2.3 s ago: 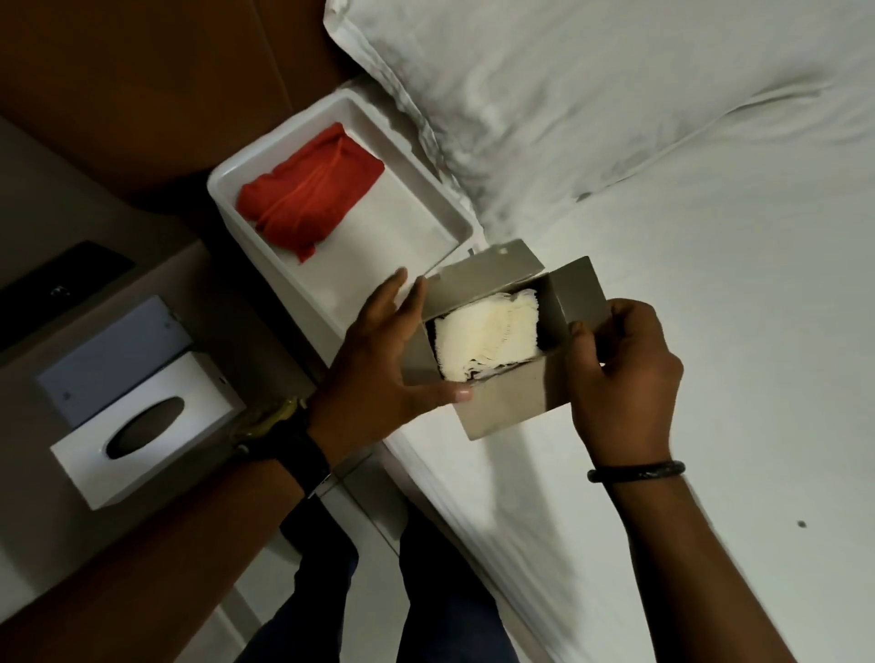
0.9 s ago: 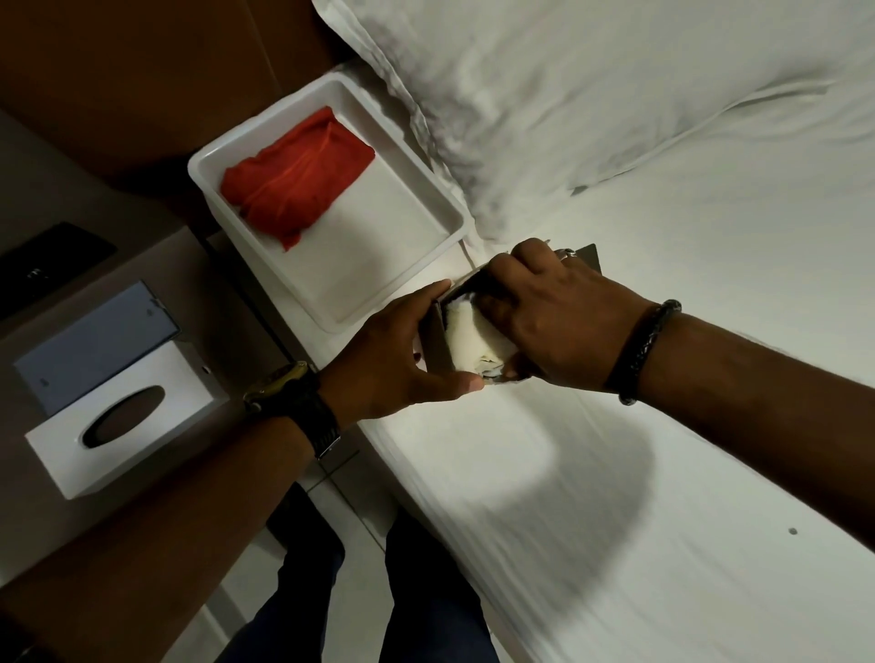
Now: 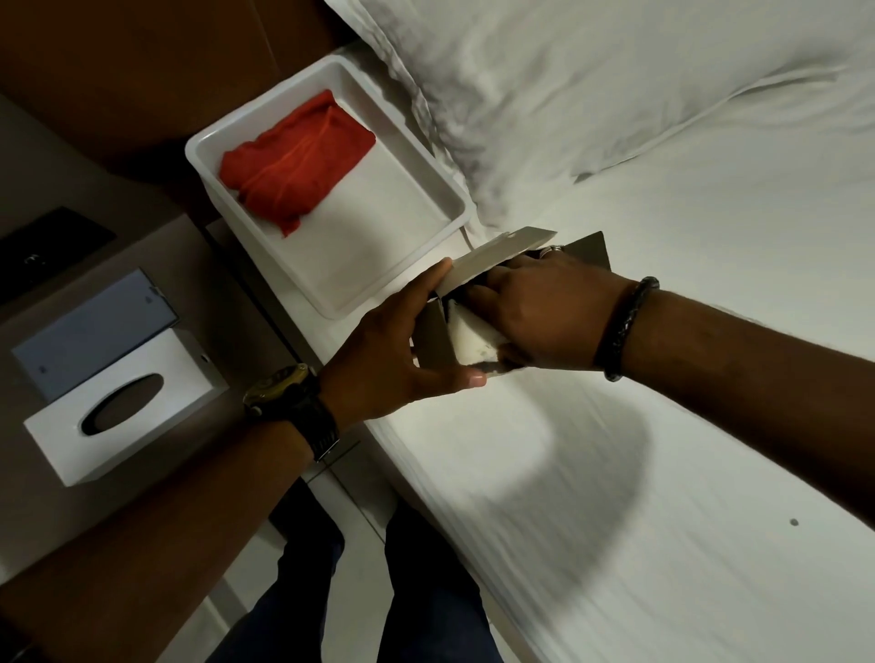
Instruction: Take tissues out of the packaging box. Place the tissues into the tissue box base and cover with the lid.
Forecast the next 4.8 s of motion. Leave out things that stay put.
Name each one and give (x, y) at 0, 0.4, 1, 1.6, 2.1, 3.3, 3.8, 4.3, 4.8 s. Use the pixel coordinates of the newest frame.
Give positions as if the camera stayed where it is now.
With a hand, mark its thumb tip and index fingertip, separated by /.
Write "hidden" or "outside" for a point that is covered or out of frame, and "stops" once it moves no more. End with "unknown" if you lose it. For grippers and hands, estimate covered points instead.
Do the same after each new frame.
blue and red cardboard tissue package: (498, 308) (502, 311) (505, 326) (528, 339) (465, 358) stops
stack of white tissues: (473, 335) (478, 320) (504, 251) (457, 182) (329, 249) (67, 328) (79, 329) (83, 328) (64, 330)
left hand: (485, 376)/(446, 255) (483, 374)/(447, 259) (487, 351)/(456, 264) (483, 339)/(467, 343) (241, 293)/(286, 294) (12, 351)/(20, 348) (18, 353)/(41, 362) (80, 351)/(44, 324) (38, 356)/outside
right hand: (488, 335)/(450, 281) (503, 314)/(472, 271) (544, 235)/(513, 179) (525, 111)/(517, 102) (392, 226)/(378, 225) (93, 300)/(97, 303) (112, 292)/(130, 309) (90, 342)/(88, 299) (87, 323)/(101, 278)

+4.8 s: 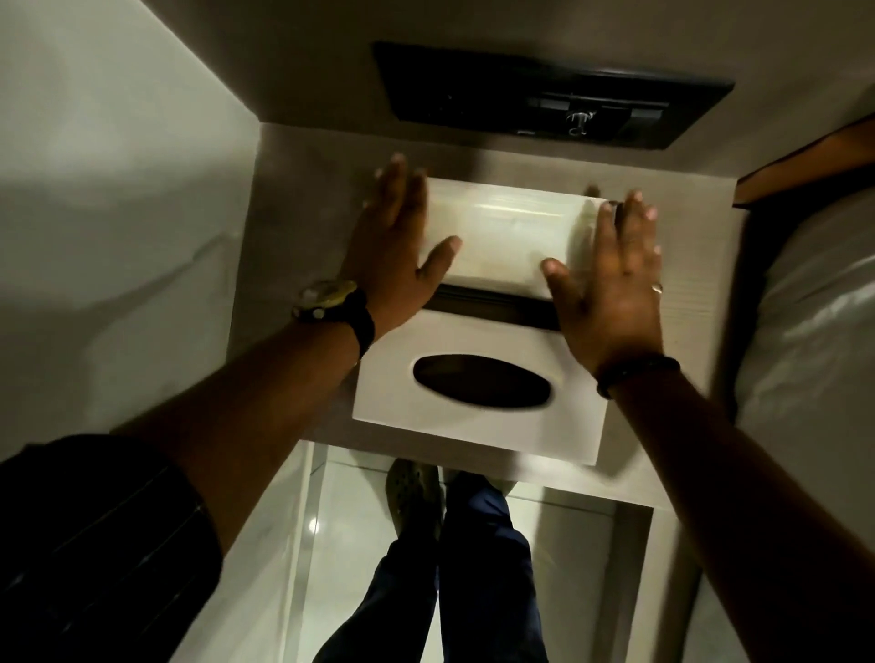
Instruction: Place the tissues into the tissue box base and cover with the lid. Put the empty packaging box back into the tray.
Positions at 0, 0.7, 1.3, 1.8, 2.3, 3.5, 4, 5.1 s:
white tissue box lid with oval slot: (483, 381) (498, 366) (504, 232) (508, 234) (507, 235) (501, 238) stops
left hand: (452, 242)/(417, 174) (388, 357)/(399, 342) (393, 215)/(402, 216) (399, 223)/(403, 227) (405, 220)/(407, 233) outside outside unknown
right hand: (549, 259)/(605, 204) (621, 370)/(615, 359) (615, 238)/(609, 239) (608, 248)/(630, 241) (601, 243)/(605, 254) unknown

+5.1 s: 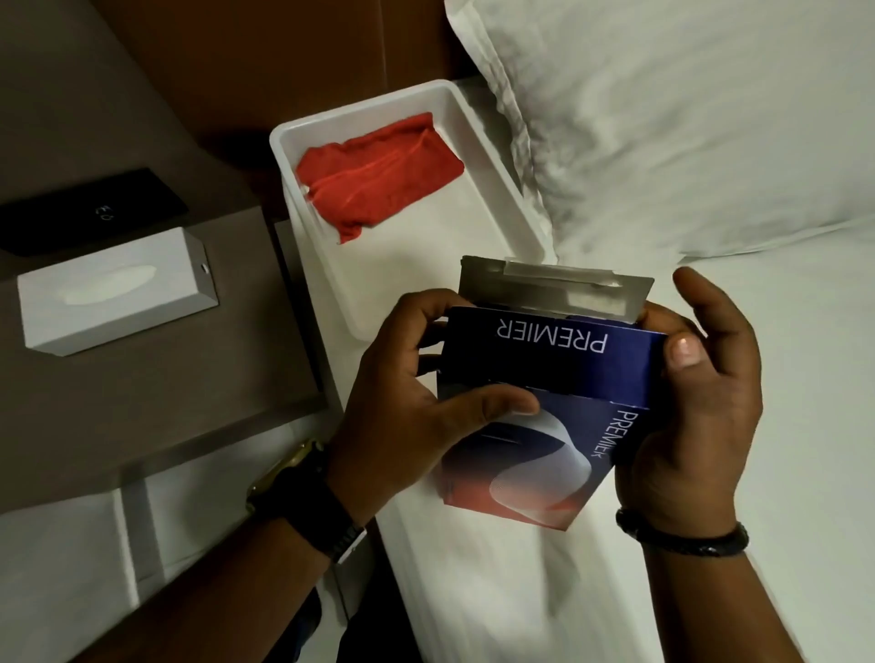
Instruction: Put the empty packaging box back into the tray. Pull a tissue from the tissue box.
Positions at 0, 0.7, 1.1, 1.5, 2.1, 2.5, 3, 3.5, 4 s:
blue and red cardboard tissue package: (540, 410) (542, 423) (550, 418) (501, 324) (419, 205) (416, 237) (414, 241) (378, 239) (230, 230)
left hand: (536, 397)/(486, 297) (477, 326)/(482, 290) (460, 339)/(464, 333) (397, 411)/(407, 386) (349, 243)/(355, 257) (352, 289)/(339, 301) (410, 340)/(334, 232) (333, 341)/(259, 237) (28, 321)/outside
right hand: (682, 328)/(676, 283) (638, 359)/(669, 319) (643, 351)/(643, 336) (646, 296)/(626, 319) (548, 186)/(535, 235) (522, 223)/(518, 252) (504, 256)/(511, 220) (443, 245)/(472, 212) (62, 253)/(98, 215)

